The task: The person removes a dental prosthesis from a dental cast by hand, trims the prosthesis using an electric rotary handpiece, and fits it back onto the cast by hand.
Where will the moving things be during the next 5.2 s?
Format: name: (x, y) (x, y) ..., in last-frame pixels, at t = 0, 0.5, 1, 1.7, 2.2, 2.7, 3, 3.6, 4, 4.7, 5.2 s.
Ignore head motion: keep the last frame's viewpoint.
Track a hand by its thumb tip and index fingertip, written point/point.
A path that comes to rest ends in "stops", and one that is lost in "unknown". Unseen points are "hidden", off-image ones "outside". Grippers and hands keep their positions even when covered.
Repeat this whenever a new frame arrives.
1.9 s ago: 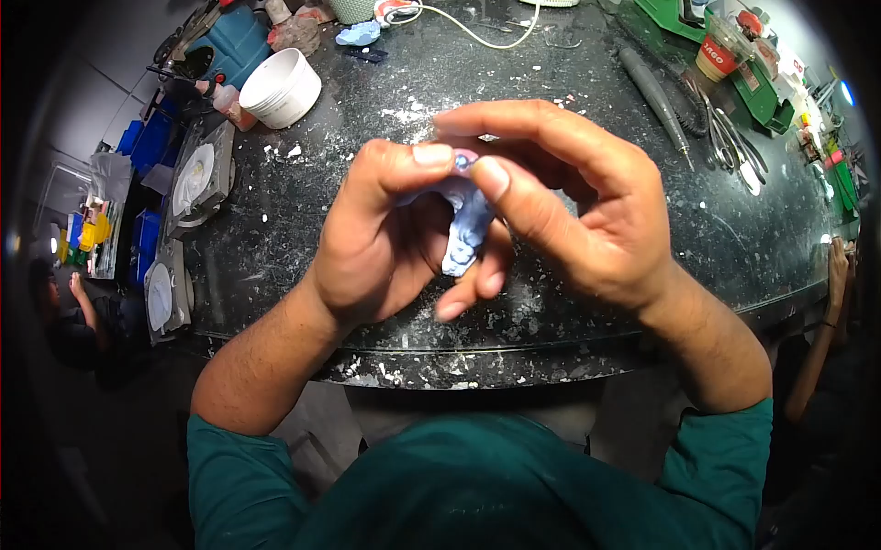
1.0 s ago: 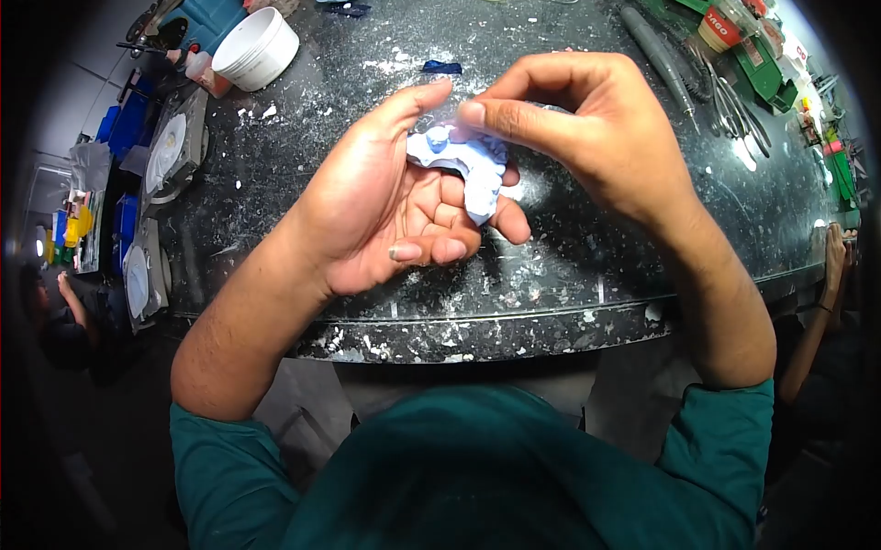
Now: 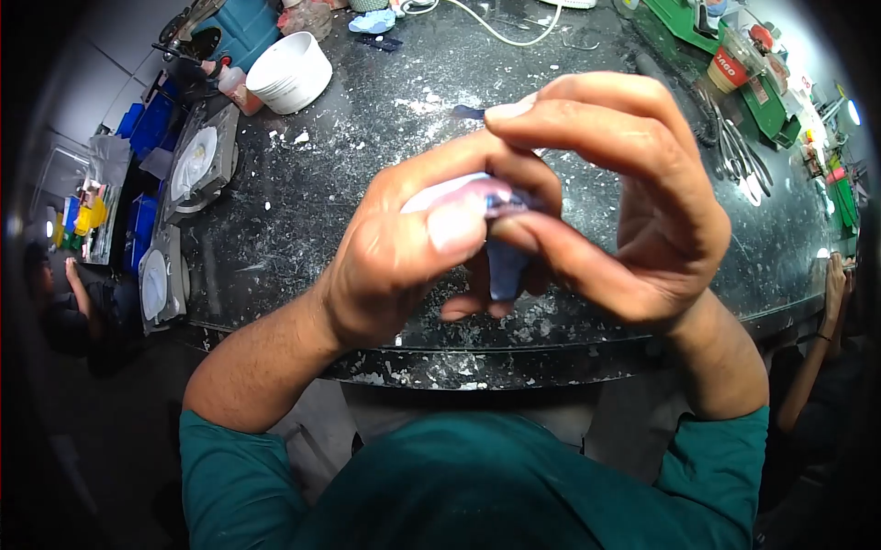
light blue dental cast: (496, 234) (454, 199) (451, 202) (515, 217) (514, 209) (478, 156) (502, 119) (396, 186) (412, 184) (408, 190) (415, 191)
pink dental prosthesis: (482, 197) (471, 204) (476, 206) (492, 178) (500, 157) (472, 132) (471, 108) (410, 230) (418, 236) (434, 240) (447, 230)
left hand: (474, 221)/(531, 210) (459, 245)/(562, 157) (455, 245)/(547, 168) (466, 175)/(551, 173) (468, 146)/(550, 165) (391, 147)/(534, 129) (480, 150)/(474, 59) (374, 69)/(429, 85) (402, 66)/(437, 112) (375, 68)/(423, 139) (385, 99)/(420, 158)
right hand: (529, 224)/(519, 144) (522, 228)/(507, 156) (531, 225)/(509, 164) (539, 198)/(516, 159) (543, 174)/(515, 154) (541, 198)/(570, 105) (515, 205)/(545, 105) (478, 247)/(476, 212) (466, 279)/(453, 229) (490, 259)/(463, 223) (491, 252)/(462, 215)

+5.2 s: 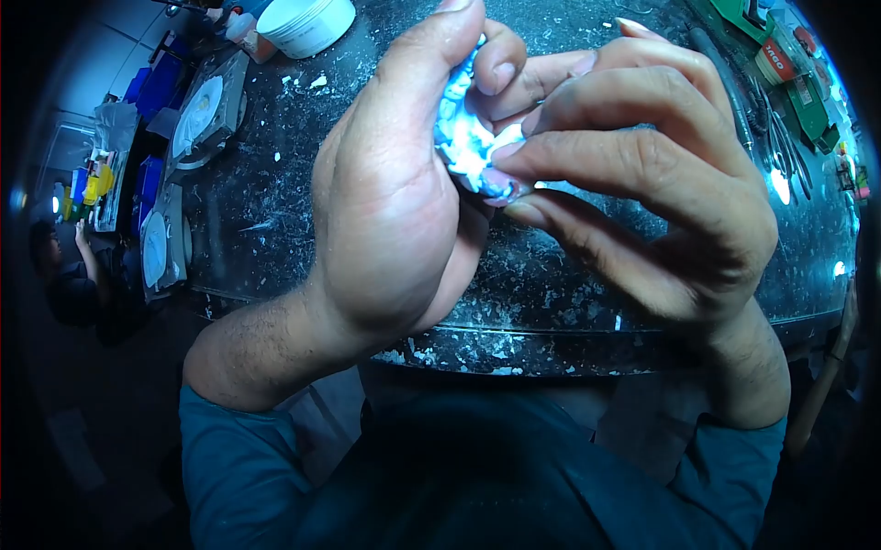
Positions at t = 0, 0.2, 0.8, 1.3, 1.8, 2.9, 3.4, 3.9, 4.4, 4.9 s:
light blue dental cast: (465, 131) (465, 133) (465, 136) (468, 141) (474, 141) (474, 156) (477, 158) (472, 147) (545, 104) (522, 131)
pink dental prosthesis: (501, 187) (504, 186) (505, 194) (499, 198) (503, 203) (494, 219) (499, 216) (531, 211) (705, 139) (674, 100)
left hand: (430, 11)/(477, 86) (432, 19)/(471, 92) (452, 9)/(479, 89) (457, 29)/(477, 97) (457, 21)/(499, 88) (450, 40)/(539, 52) (465, 24)/(557, 69) (463, 8)/(523, 64) (548, 149)/(535, 102) (585, 159)/(632, 26)
right hand: (552, 219)/(527, 168) (549, 214)/(524, 164) (546, 222)/(526, 170) (549, 227)/(534, 172) (554, 225)/(540, 172) (558, 227)/(542, 171) (555, 223)/(544, 169) (578, 234)/(558, 177) (811, 182)/(660, 158) (738, 112)/(606, 79)

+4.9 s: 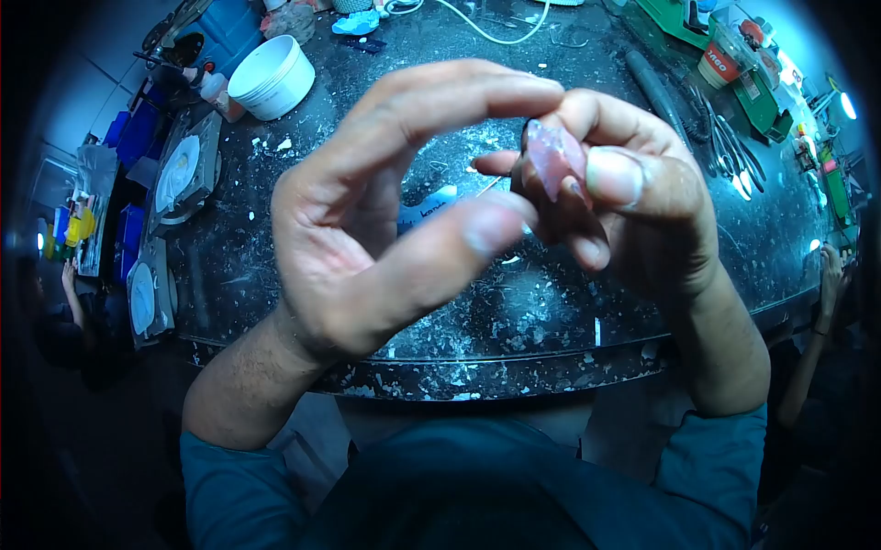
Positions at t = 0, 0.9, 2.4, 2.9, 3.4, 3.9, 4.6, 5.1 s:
pink dental prosthesis: (553, 158) (480, 127) (468, 152) stops
grey electric rotary handpiece: (657, 92) (634, 74) (654, 301) (655, 298) (654, 295) (656, 295) (663, 297) (665, 298)
left hand: (469, 226)/(520, 97) (467, 183)/(478, 68) (479, 235)/(437, 86) (479, 235)/(451, 91) (470, 225)/(444, 92) (474, 218)/(448, 88) stops
right hand: (595, 161)/(506, 145) (632, 86)/(667, 92) (553, 291)/(637, 196) (547, 298)/(628, 185) (543, 276)/(616, 172) (547, 287)/(620, 178) (550, 294)/(622, 176) (548, 294)/(630, 178)

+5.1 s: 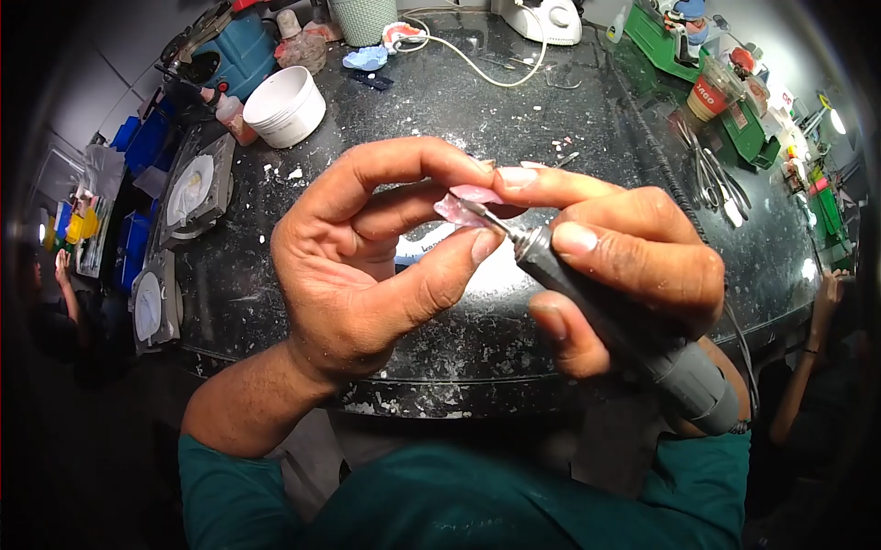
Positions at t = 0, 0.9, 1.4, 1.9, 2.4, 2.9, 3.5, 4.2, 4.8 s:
pink dental prosthesis: (467, 205) (469, 204) (466, 201) (467, 202) (466, 202) (468, 202) (462, 174) (470, 172) (473, 177)
grey electric rotary handpiece: (624, 324) (626, 326) (642, 329) (639, 329) (632, 324) (637, 324) (661, 321) (659, 311) (660, 318)
left hand: (471, 259)/(449, 151) (471, 254)/(449, 155) (468, 245)/(440, 149) (470, 245)/(441, 154) (474, 252)/(450, 155) (470, 248)/(450, 158) (450, 213)/(456, 149) (465, 215)/(455, 147) (451, 217)/(442, 169)
right hand: (526, 321)/(588, 236) (526, 321)/(588, 236) (544, 334)/(606, 234) (535, 322)/(595, 233) (529, 313)/(586, 224) (530, 319)/(585, 222) (572, 321)/(633, 221) (575, 269)/(627, 191) (568, 296)/(624, 212)

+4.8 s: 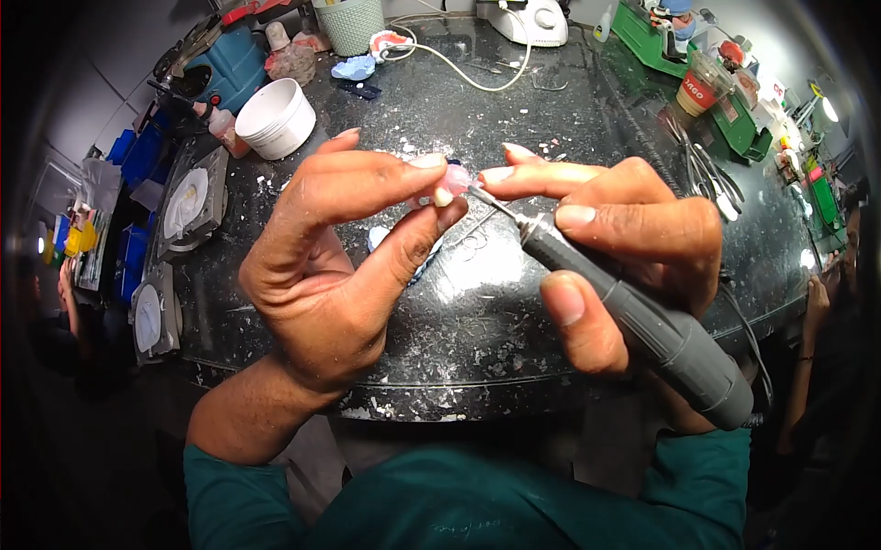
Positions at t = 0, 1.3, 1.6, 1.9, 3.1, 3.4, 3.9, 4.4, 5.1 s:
pink dental prosthesis: (452, 184) (458, 200) (454, 200) (455, 200) (452, 184) (458, 192) (464, 199) (456, 207) (454, 205)
grey electric rotary handpiece: (637, 318) (622, 314) (621, 315) (622, 315) (619, 327) (612, 327) (609, 327) (614, 327) (586, 335)
left hand: (433, 225)/(420, 178) (455, 252)/(430, 214) (453, 250)/(433, 214) (453, 248)/(432, 213) (442, 226)/(436, 151) (444, 237)/(446, 150) (451, 249)/(438, 183) (454, 252)/(422, 218) (445, 238)/(425, 241)
right hand: (544, 298)/(596, 213) (527, 283)/(583, 209) (523, 284)/(580, 208) (526, 287)/(582, 213) (524, 317)/(586, 233) (518, 325)/(574, 243) (511, 315)/(560, 236) (513, 320)/(576, 234) (486, 313)/(530, 245)

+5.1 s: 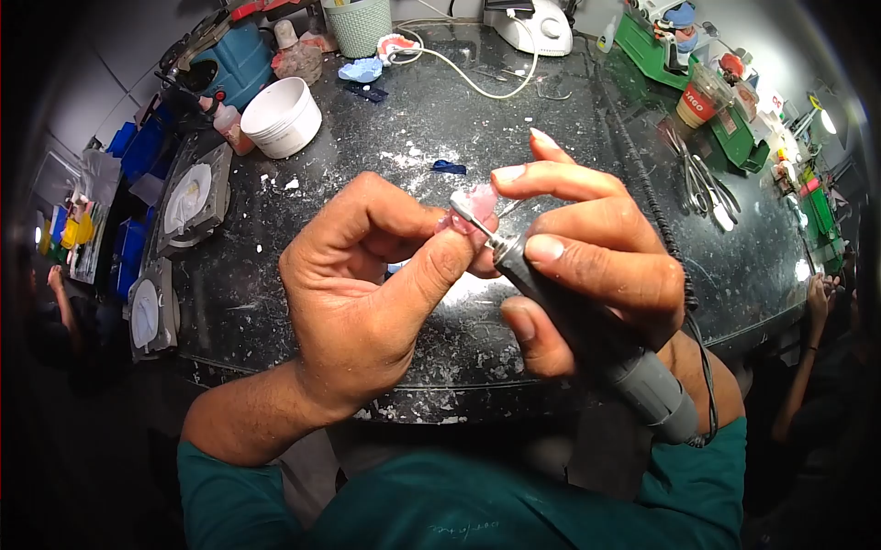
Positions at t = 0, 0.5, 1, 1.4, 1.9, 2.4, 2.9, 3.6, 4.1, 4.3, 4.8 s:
pink dental prosthesis: (471, 210) (471, 210) (468, 209) (463, 205) (460, 198) (458, 200) (453, 195) (489, 220) (500, 205) (503, 207) (469, 172)
grey electric rotary handpiece: (596, 335) (595, 343) (594, 337) (590, 337) (591, 342) (589, 338) (587, 338) (635, 273) (645, 269) (639, 278) (633, 292)
left hand: (462, 242)/(442, 244) (462, 243)/(442, 244) (464, 245)/(439, 243) (463, 231)/(436, 244) (461, 228)/(440, 236) (461, 229)/(440, 237) (443, 216)/(433, 229) (484, 241)/(467, 238) (460, 216)/(461, 185) (466, 206)/(472, 193) (443, 194)/(438, 174)
right hand: (498, 315)/(547, 250) (495, 323)/(539, 254) (491, 320)/(539, 252) (486, 323)/(533, 248) (490, 313)/(537, 242) (487, 311)/(533, 251) (487, 301)/(531, 245) (518, 234)/(558, 169) (530, 211)/(565, 156) (533, 208)/(570, 169) (539, 237)/(566, 167)

